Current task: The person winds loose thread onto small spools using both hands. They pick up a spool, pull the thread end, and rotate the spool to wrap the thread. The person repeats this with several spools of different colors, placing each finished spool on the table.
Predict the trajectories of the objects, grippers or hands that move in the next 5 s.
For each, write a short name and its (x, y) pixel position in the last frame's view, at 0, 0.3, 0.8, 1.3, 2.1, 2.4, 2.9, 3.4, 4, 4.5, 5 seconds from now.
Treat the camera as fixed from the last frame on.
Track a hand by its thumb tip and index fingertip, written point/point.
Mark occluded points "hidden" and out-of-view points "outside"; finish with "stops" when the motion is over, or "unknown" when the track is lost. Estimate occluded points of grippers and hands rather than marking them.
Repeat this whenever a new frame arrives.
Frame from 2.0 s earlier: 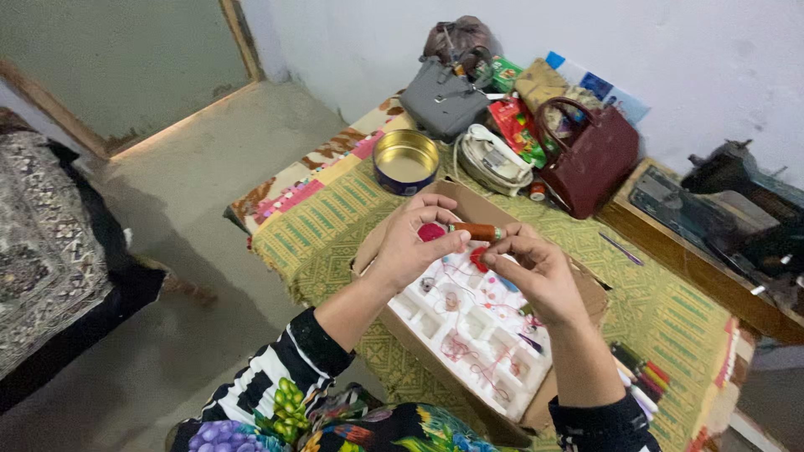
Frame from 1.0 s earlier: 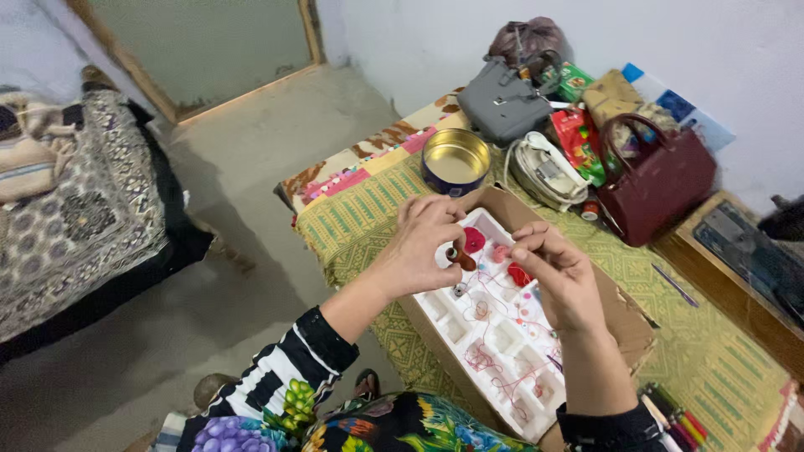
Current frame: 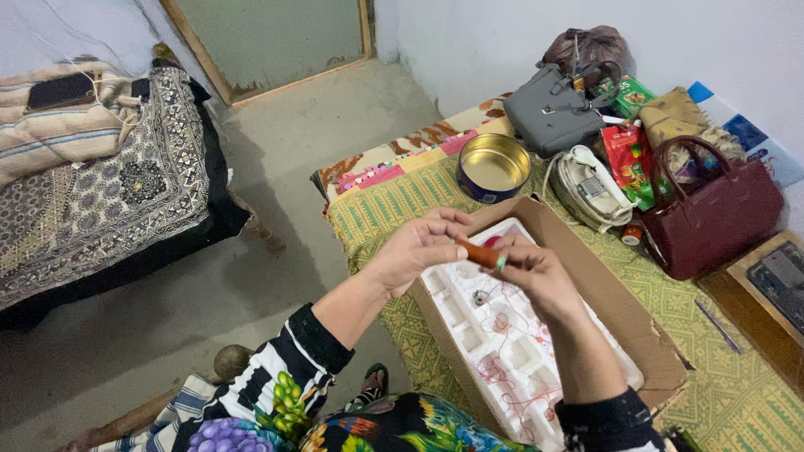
rust-brown thread spool: (480, 255) (477, 266) (482, 225) (489, 245) (504, 263) (491, 252) (506, 251) (507, 281) (523, 275) (524, 300) (533, 267)
left hand: (461, 254)/(464, 246) (465, 276)/(460, 260) (468, 236)/(463, 224) (474, 258)/(474, 241) (485, 271)/(482, 258) (477, 264)/(471, 250) (489, 255)/(483, 244) (495, 291)/(490, 274) (506, 283)/(502, 270) (510, 310)/(514, 294) (533, 280)/(524, 266)
right hand: (490, 273)/(485, 266) (499, 250)/(499, 249) (489, 261)/(488, 253) (511, 236)/(510, 232) (514, 249)/(512, 247) (517, 253)/(516, 249) (503, 284)/(499, 280) (539, 273)/(536, 273) (523, 302)/(518, 296) (558, 298)/(559, 294) (549, 328)/(551, 322)

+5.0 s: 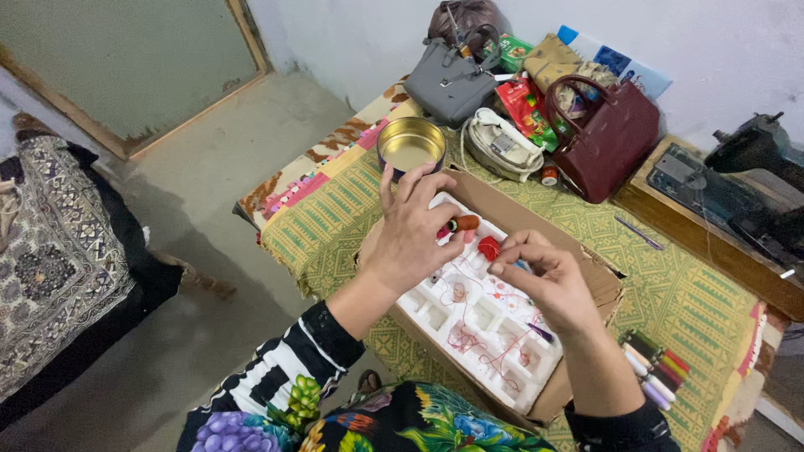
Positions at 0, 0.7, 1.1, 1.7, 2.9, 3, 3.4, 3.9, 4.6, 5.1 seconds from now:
rust-brown thread spool: (464, 223) (514, 277) (495, 255) (535, 255) (491, 150) (504, 163) (540, 227) (536, 262) (517, 243) (489, 236)
left hand: (467, 235)/(455, 225) (499, 283)/(502, 267) (492, 267)/(485, 258) (518, 264)/(517, 250) (479, 166)/(475, 151) (490, 181)/(486, 164) (522, 243)/(523, 220) (514, 270)/(516, 251) (509, 259)/(500, 239) (493, 253)/(485, 235)
right hand: (496, 275)/(497, 270) (527, 265)/(523, 263) (539, 275)/(537, 270) (525, 295)/(521, 292) (544, 332)/(554, 276) (548, 306)/(569, 257) (526, 261)/(528, 227) (536, 279)/(526, 260) (529, 290)/(533, 279) (545, 314)/(543, 303)

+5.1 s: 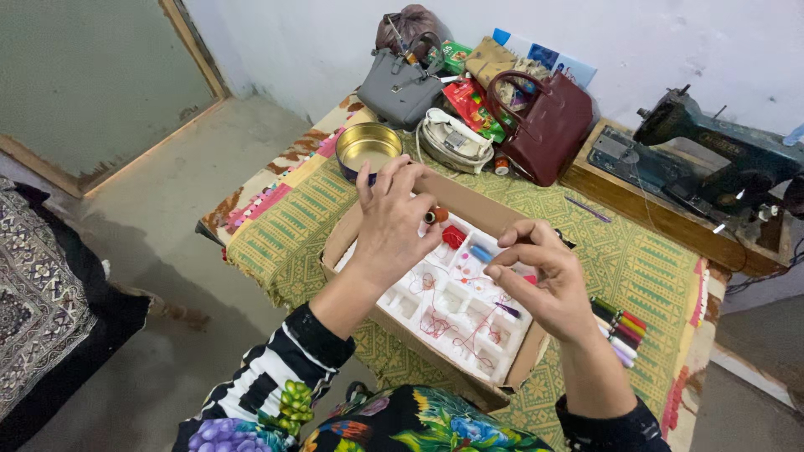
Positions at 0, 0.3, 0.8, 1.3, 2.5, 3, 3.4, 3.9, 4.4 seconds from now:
rust-brown thread spool: (436, 215) (423, 205) (420, 177) (468, 209) (456, 225) (438, 227) (453, 221) (466, 279) (454, 227)
left hand: (442, 230)/(432, 214) (429, 219)/(415, 208) (419, 190)/(409, 174) (455, 226)/(452, 203) (450, 237)/(440, 223) (436, 241)/(429, 227) (446, 234)/(437, 220) (456, 285)/(454, 271) (447, 239)/(441, 224)
right hand: (493, 278)/(491, 268) (504, 300)/(503, 294) (493, 350)/(492, 348) (484, 257)/(488, 216) (471, 270)/(466, 263) (477, 278)/(475, 271) (463, 298)/(455, 293) (486, 250)/(481, 249) (474, 277)/(470, 273)

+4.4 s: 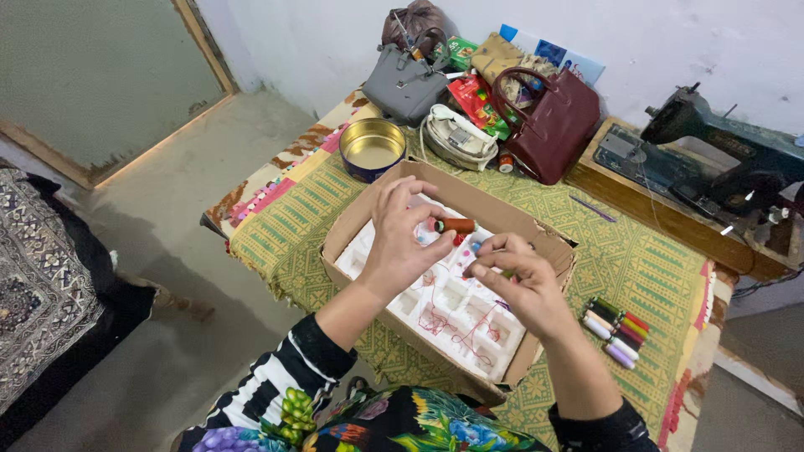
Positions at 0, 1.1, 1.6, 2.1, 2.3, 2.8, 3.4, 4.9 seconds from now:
rust-brown thread spool: (456, 225) (462, 226) (473, 277) (456, 231) (465, 232) (468, 273) (462, 225) (473, 252)
left hand: (449, 237)/(443, 222) (452, 240)/(447, 223) (459, 283)/(461, 266) (452, 244)/(446, 227) (458, 245)/(455, 226) (457, 280)/(454, 265) (453, 237)/(449, 222) (453, 254)/(451, 247)
right hand: (475, 276)/(471, 271) (472, 280)/(469, 270) (492, 249)/(484, 247) (474, 272)/(470, 263) (465, 281)/(460, 274) (492, 250)/(485, 247) (470, 282)/(466, 275) (475, 273)/(467, 270)

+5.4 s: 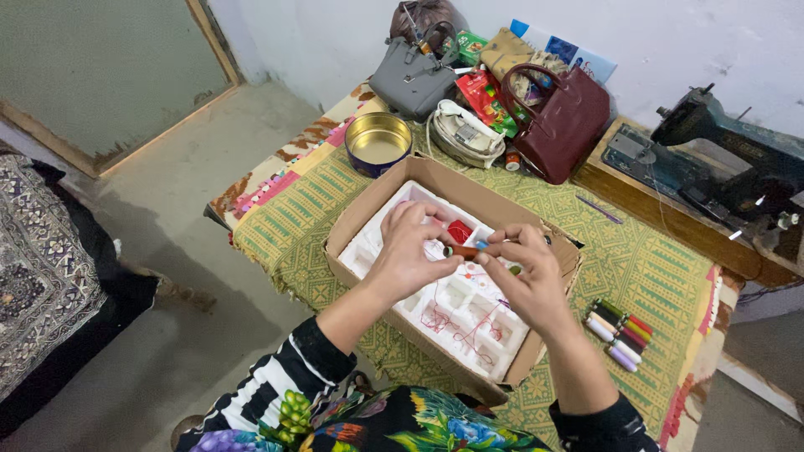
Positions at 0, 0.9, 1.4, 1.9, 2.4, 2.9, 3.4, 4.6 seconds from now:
rust-brown thread spool: (464, 252) (475, 252) (465, 274) (460, 264) (465, 248) (466, 241) (459, 284) (475, 271)
left hand: (457, 265)/(448, 250) (452, 255)/(451, 252) (442, 270)/(439, 266) (442, 258)/(434, 253) (442, 237)/(436, 234) (434, 243)/(433, 224) (425, 273)/(428, 262) (453, 269)/(447, 265)
right hand: (481, 263)/(483, 255) (469, 270)/(464, 254) (486, 245)/(482, 235) (496, 242)/(500, 228) (456, 257)/(465, 234) (449, 262)/(466, 237) (455, 270)/(450, 265) (482, 277)/(486, 258)

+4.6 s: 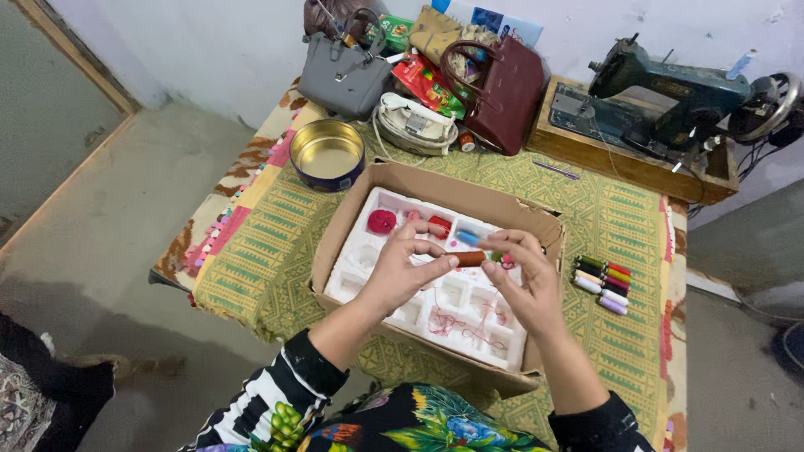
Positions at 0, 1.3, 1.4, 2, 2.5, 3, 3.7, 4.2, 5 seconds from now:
rust-brown thread spool: (466, 259) (580, 310) stops
left hand: (452, 267)/(443, 264) (613, 361)/(591, 309) (603, 355)/(583, 307) (580, 340)/(564, 303) (584, 335)/(567, 297) (631, 327)/(607, 286) (538, 268)/(544, 220) (485, 260)/(498, 214) (461, 254)/(479, 214)
right hand: (486, 269)/(484, 249) (640, 355)/(647, 317) (629, 354)/(637, 318) (611, 338)/(629, 307) (612, 342)/(632, 305) (610, 339)/(634, 301) (588, 303)/(619, 265) (541, 289)/(569, 249) (522, 285)/(528, 251)

